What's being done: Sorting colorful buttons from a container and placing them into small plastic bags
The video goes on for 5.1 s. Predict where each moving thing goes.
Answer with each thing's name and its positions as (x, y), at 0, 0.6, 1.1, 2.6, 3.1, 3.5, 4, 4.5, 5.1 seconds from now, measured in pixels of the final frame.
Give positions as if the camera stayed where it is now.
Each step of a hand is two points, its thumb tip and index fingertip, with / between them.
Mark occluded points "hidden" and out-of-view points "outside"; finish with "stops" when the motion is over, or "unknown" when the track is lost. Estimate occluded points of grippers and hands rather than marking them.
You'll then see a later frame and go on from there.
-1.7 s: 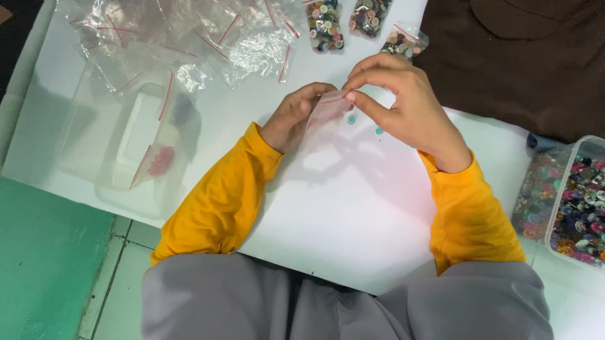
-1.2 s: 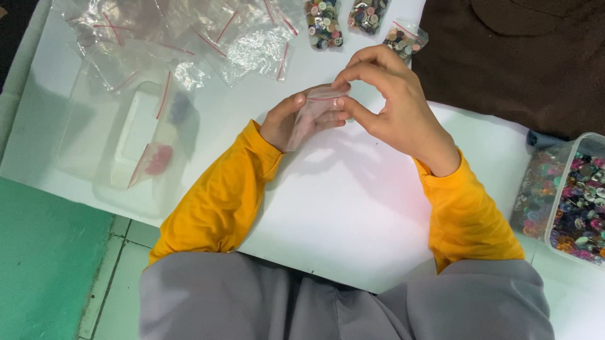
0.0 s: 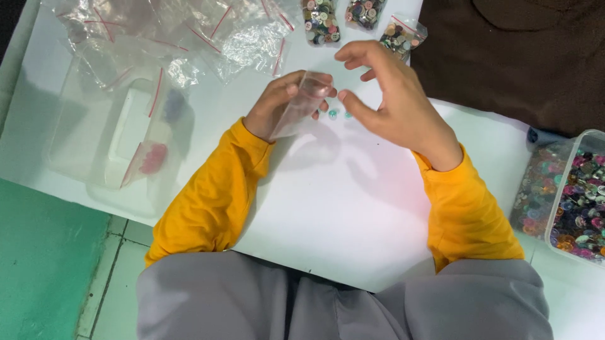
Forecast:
small clear zip bag with red seal: (302, 104) (278, 75) (315, 112) (321, 120) (304, 93) (327, 103) (399, 139) (380, 105) (413, 134)
small bunch of teal buttons: (334, 113) (340, 94) (346, 75) hidden hidden hidden hidden hidden hidden
small bunch of teal buttons: (377, 124) (377, 124) (377, 124) (377, 124) (377, 124) (389, 137) (464, 131) hidden hidden
small bunch of teal buttons: hidden (414, 134) (414, 134) (414, 134) (414, 134) (414, 134) (414, 134) (414, 134) (498, 113)
left hand: (298, 88)/(328, 80) (259, 50)/(294, 37) (307, 95)/(343, 93) (316, 103)/(343, 107) (289, 64)/(324, 63) (314, 72)/(350, 77) (398, 114)/(421, 125) (376, 74)/(407, 80) (414, 111)/(440, 121)
right hand: (343, 92)/(340, 60) (316, 112)/(303, 110) (342, 81)/(345, 69) (340, 100)/(327, 96) (376, 115)/(368, 98) (386, 148)/(379, 146) (444, 133)/(438, 121) (446, 123)/(441, 109) (491, 117)/(494, 105)

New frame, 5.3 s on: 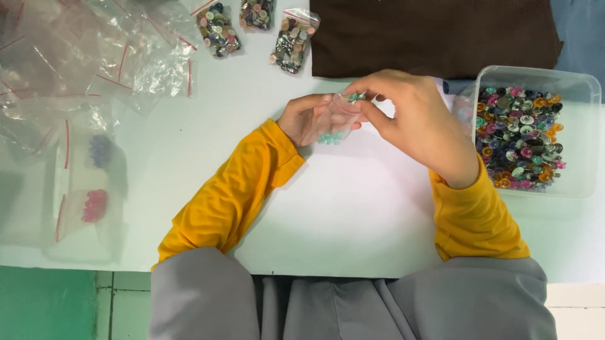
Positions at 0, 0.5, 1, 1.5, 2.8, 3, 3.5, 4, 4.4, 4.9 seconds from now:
small clear zip bag with red seal: (335, 119) (309, 91) (326, 113) (306, 90) (330, 70) (328, 73) (334, 72) (335, 73) (324, 72) (326, 74)
small bunch of teal buttons: (368, 110) (367, 97) (364, 76) hidden hidden hidden hidden hidden hidden hidden
left hand: (332, 98)/(363, 104) (292, 64)/(329, 64) (313, 88)/(350, 94) (279, 66)/(326, 61) (330, 109)/(326, 84) (324, 109)/(325, 87) (327, 107)/(322, 87) (327, 103)/(324, 95) (326, 101)/(323, 96) (325, 97)/(325, 94)
right hand: (360, 102)/(348, 94) (379, 119)/(370, 111) (364, 77)/(362, 70) (328, 89)/(337, 56) (334, 89)/(331, 91) (330, 93)/(329, 95) (332, 88)/(331, 95) (336, 91)/(334, 95) (339, 90)/(338, 84) (347, 87)/(338, 81)

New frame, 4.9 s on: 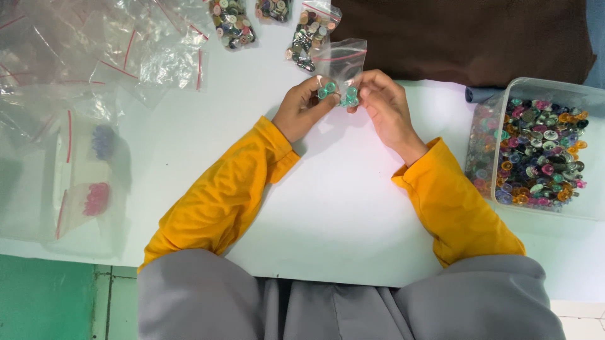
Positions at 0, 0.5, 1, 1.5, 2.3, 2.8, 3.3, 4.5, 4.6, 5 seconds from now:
small clear zip bag with red seal: (340, 74) (339, 71) (332, 90) (340, 68) (338, 75) (346, 68) (356, 66) (360, 83) (359, 83) (346, 75)
left hand: (337, 98)/(337, 94) (341, 98)/(335, 96) (336, 96)/(335, 87) (338, 92)/(331, 86) (343, 99)/(338, 84) (344, 101)/(339, 80) (341, 98)/(336, 74) (341, 102)/(340, 92) (348, 107)/(347, 92) (341, 98)/(341, 88)
right hand: (362, 89)/(353, 82) (352, 100)/(351, 85) (348, 103)/(350, 79) (351, 97)/(349, 81) (348, 104)/(351, 80) (340, 102)/(346, 97) (345, 101)/(348, 104) (348, 102)/(349, 91) (348, 102)/(350, 91) (357, 92)/(359, 83)

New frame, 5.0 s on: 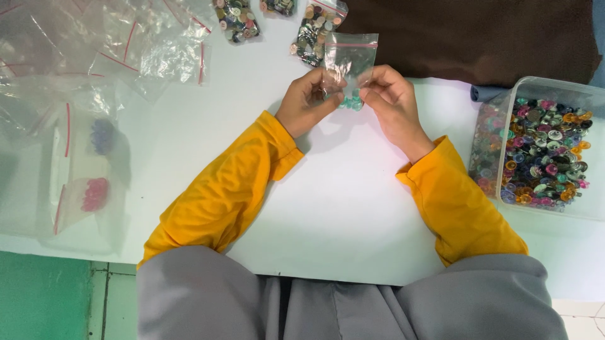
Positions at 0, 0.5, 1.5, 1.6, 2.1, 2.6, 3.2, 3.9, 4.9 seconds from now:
small clear zip bag with red seal: (349, 72) (351, 74) (351, 78) (352, 77) (360, 73) (361, 75) (355, 69) (349, 78) (343, 96)
left hand: (344, 95)/(343, 84) (346, 102)/(344, 87) (350, 109)/(345, 88) (351, 110)/(346, 87) (343, 92)/(341, 87) (343, 93)/(340, 82) (354, 101)/(347, 83) (338, 97)/(338, 93) (336, 90)/(337, 92)
right hand: (360, 89)/(361, 80) (359, 90)/(359, 84) (352, 97)/(355, 89) (353, 97)/(356, 89) (358, 87)/(361, 82) (344, 108)/(350, 90) (344, 103)/(351, 89) (352, 96)/(353, 88) (361, 90)/(362, 86)

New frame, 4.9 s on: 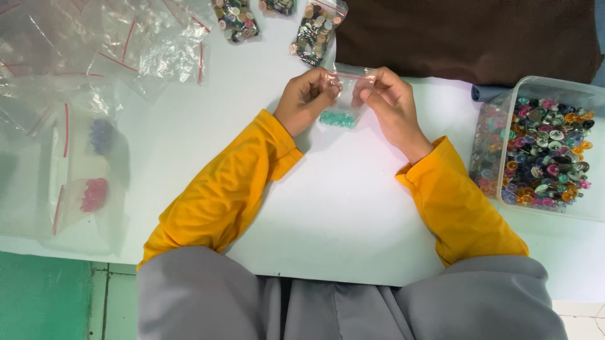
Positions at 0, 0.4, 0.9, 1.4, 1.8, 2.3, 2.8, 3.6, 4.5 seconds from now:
small clear zip bag with red seal: (343, 96) (340, 112) (344, 107) (343, 109) (338, 109) (341, 118) (342, 121) (344, 105) (332, 114)
left hand: (336, 90)/(337, 92) (337, 99)/(342, 96) (335, 85)/(321, 88) (335, 88)/(321, 90) (335, 86)/(320, 88) (344, 92)/(340, 91) (347, 95)/(344, 96) (336, 79)/(321, 88) (327, 99)/(317, 83)
right hand: (361, 90)/(362, 86) (362, 96)/(362, 92) (366, 87)/(372, 87) (361, 87)/(371, 92) (359, 88)/(372, 96) (354, 94)/(361, 99) (352, 95)/(356, 97) (369, 81)/(370, 87) (343, 98)/(346, 90)

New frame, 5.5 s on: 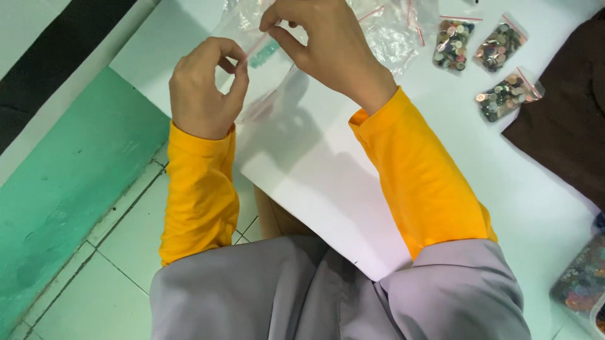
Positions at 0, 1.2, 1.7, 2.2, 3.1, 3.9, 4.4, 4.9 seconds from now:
small clear zip bag with red seal: (259, 49) (277, 80) (277, 80) (277, 80) (277, 80) (277, 80) hidden hidden
left hand: (238, 65)/(241, 60) (286, 113)/(282, 102) (347, 126)/(352, 116) (447, 174)/(454, 167) (587, 301)/outside outside outside outside
right hand: (276, 29)/(264, 29) (329, 69)/(313, 54) (360, 120)/(357, 112) (474, 190)/(480, 175) outside outside outside outside

